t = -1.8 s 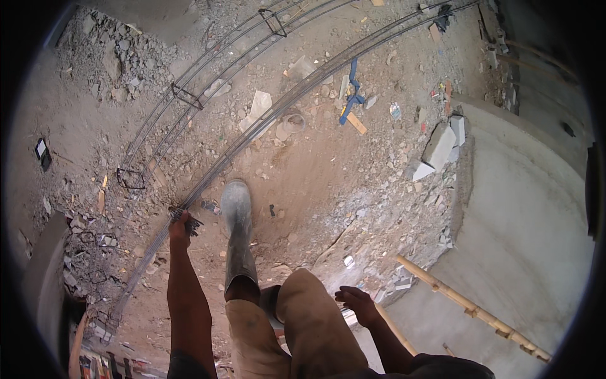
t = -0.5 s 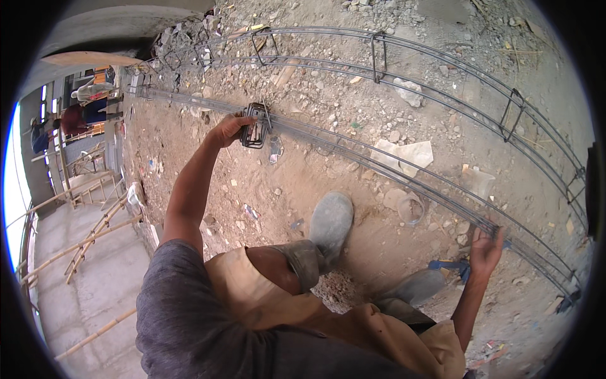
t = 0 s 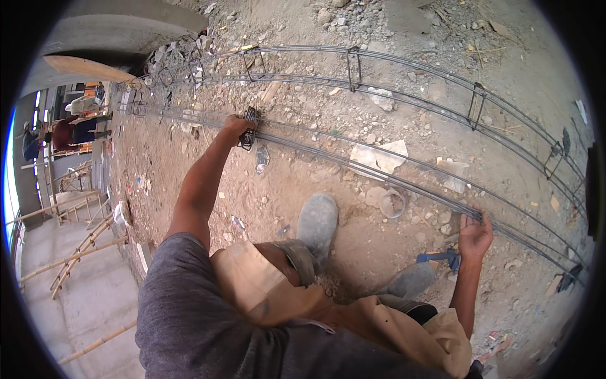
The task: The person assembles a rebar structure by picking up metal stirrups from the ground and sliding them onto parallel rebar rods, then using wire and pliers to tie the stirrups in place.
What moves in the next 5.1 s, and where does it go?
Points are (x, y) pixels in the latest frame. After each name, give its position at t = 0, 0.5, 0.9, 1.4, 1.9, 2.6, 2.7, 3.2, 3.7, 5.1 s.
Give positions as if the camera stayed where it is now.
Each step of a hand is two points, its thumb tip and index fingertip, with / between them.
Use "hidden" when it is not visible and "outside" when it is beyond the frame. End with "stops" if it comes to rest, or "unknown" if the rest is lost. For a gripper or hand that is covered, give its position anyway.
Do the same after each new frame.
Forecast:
bundle of long rebar rods: (355, 159) (399, 171) (469, 192) (504, 207) (410, 173) (410, 173) (410, 173) (410, 173) (410, 173) (411, 160)
bunch of metal stirrups: (249, 128) (314, 141) (435, 198) (490, 227) (466, 205) (452, 185) stops
triangular white block piece: (404, 377) (404, 377) (404, 377) (404, 377) (404, 377) (431, 336) (437, 324) (473, 188) (243, 150) (249, 164)
left hand: (255, 124)/(250, 126) (307, 131)/(312, 132) (415, 154)/(410, 164) (486, 176)/(479, 185) (443, 158)/(439, 156) (286, 130)/(284, 115) (275, 149)/(272, 142) (351, 175)/(363, 156) (232, 164)/(241, 162) (233, 175)/(245, 170)
right hand: (485, 214)/(480, 205) (481, 210)/(482, 202) (481, 193)/(480, 190) (475, 184)/(470, 181) (456, 331)/(459, 336) (433, 318)/(435, 331) (442, 317)/(448, 330) (441, 250)/(514, 202) (342, 158)/(348, 111) (352, 144)/(355, 138)

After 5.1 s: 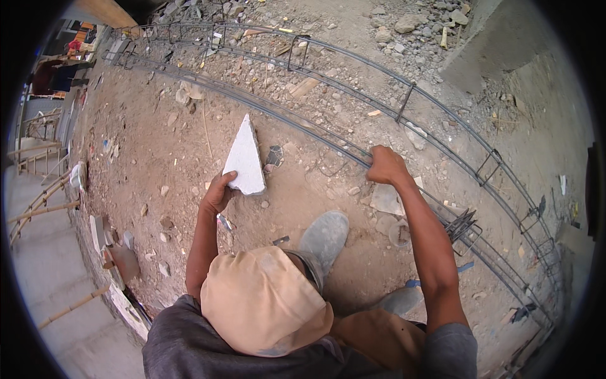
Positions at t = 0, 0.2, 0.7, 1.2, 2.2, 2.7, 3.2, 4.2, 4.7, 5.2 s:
bundle of long rebar rods: (421, 197) (429, 199) (408, 197) (421, 206) (445, 220) (445, 220) (450, 222) (503, 279) stops
bunch of metal stirrups: (460, 227) (460, 227) (460, 227) (458, 232) (513, 302) (525, 305) stops
triangular white block piece: (245, 159) (252, 157) (332, 146) stops
rectangular metal stirrup: hidden hidden hidden hidden hidden (475, 246) (475, 246) (468, 230) (461, 223) (460, 217)
rectangular metal stirrup: hidden hidden hidden hidden hidden (484, 257) (484, 257) (471, 233) stops
left hand: (235, 170)/(244, 165) (242, 165)/(247, 158) (222, 116)/(209, 111) (438, 210)/(426, 199) (435, 212)/(435, 198) (425, 191)/(419, 186) (436, 177)/(432, 165) (448, 220)/(442, 212) (436, 213)/(435, 207) (441, 206)/(438, 207)
right hand: (375, 169)/(376, 164) (374, 172)/(375, 165) (366, 175)/(366, 165) (466, 239)/(470, 239) (507, 286)/(510, 286) (452, 253)/(455, 245) (454, 253)/(457, 243) (453, 221)/(451, 214) (460, 222)/(461, 220) (437, 216)/(438, 218)

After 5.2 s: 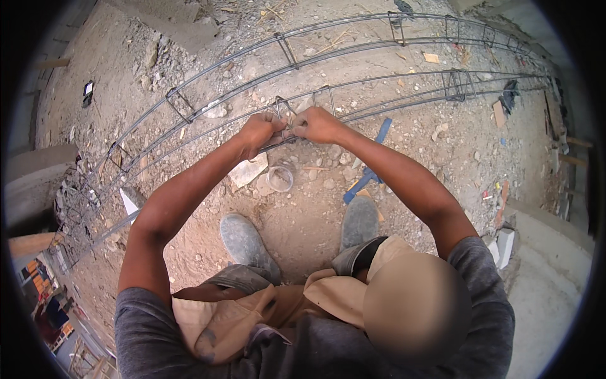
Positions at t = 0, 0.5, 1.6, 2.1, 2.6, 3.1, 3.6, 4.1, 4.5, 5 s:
rectangular metal stirrup: (277, 121) (262, 125) (269, 124) stops
rectangular metal stirrup: (287, 116) (314, 107) stops
rectangular metal stirrup: (324, 100) (324, 100) (324, 100) (324, 100) (324, 100) (324, 100) (324, 100) (331, 106) (335, 105) (375, 94)
left hand: (286, 123)/(285, 126) (269, 130)/(265, 136) (329, 234)/(339, 236) (58, 71)/(73, 55) (80, 76)/(63, 63) (295, 305)/(326, 242) (308, 292)/(329, 269) (305, 122)/(317, 115) (301, 123)/(302, 121) (293, 115)/(296, 82)
right hand: (293, 132)/(302, 130) (316, 123)/(320, 124) (353, 160)/(354, 171) (307, 161)/(299, 144) (321, 144)/(306, 121) (312, 148)/(313, 146) (332, 203)/(334, 201) (339, 109)/(347, 108) (347, 112)/(350, 106) (383, 87)/(388, 85)

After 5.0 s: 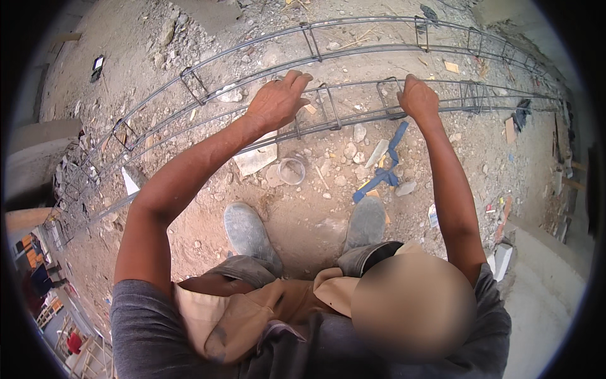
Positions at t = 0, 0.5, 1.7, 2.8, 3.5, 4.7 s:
rectangular metal stirrup: (296, 125) (314, 114) (300, 117) (303, 112) (231, 134) (225, 139)
rectangular metal stirrup: (328, 106) hidden (355, 98) (336, 108) stops
left hand: (306, 110)/(312, 77) (297, 148)/(293, 102) (217, 169)/(210, 120) (239, 152)/(227, 119) (222, 137)/(221, 141) (212, 138)/(211, 142)
right hand: (399, 91)/(404, 90) (322, 116)/(328, 112) (355, 106)/(360, 105) (307, 127)/(313, 123) (454, 99)/(463, 97) (469, 99)/(476, 98)

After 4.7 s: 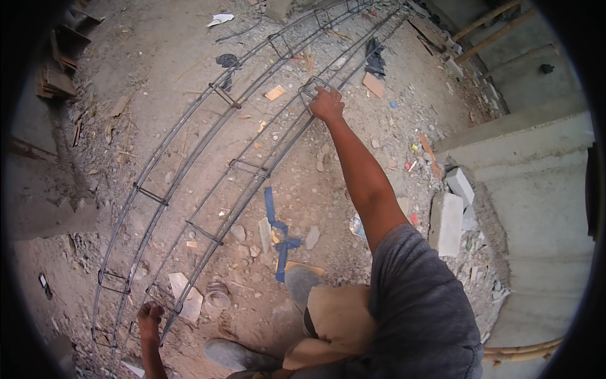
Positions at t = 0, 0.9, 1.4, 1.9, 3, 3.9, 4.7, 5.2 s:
rectangular metal stirrup: (164, 298) (146, 330) (146, 330) (146, 330) hidden hidden hidden hidden
left hand: (155, 304)/(157, 307) (129, 312)/(127, 310) (131, 303)/(130, 293) outside (485, 302)/(459, 263) (484, 121)/(453, 94) (458, 63)/(431, 46) (432, 26)/(416, 20)
right hand: (313, 102)/(320, 93) (302, 168)/(299, 150) (364, 367)/(350, 358) outside/(396, 372) (464, 337)/(463, 312) (445, 200)/(453, 207) (442, 204)/(443, 218) (443, 207)/(439, 222)

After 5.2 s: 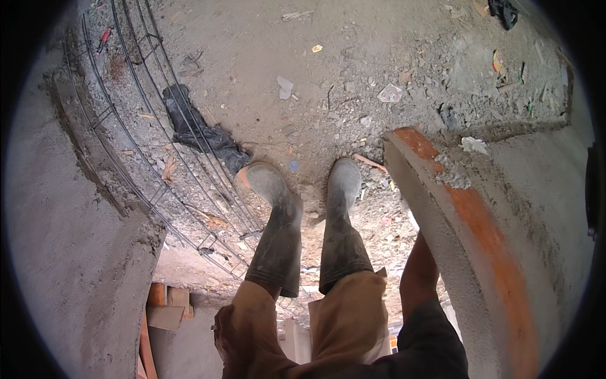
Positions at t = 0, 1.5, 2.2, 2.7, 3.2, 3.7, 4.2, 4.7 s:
small rectangular concrete block: hidden outside (173, 45) hidden hidden hidden hidden hidden
thin piece of tie wire: hidden hidden hidden hidden hidden hidden (40, 193) (69, 211)
left hand: (249, 322)/(229, 308) (207, 222)/(206, 217) (173, 144)/(159, 140) (210, 176)/(209, 176) (212, 164)/(213, 159) (186, 155)/(184, 157) (41, 199)/(44, 193) (69, 233)/(69, 221)
right hand: (422, 188)/(426, 188) (393, 4)/(434, 1) outside outside unknown

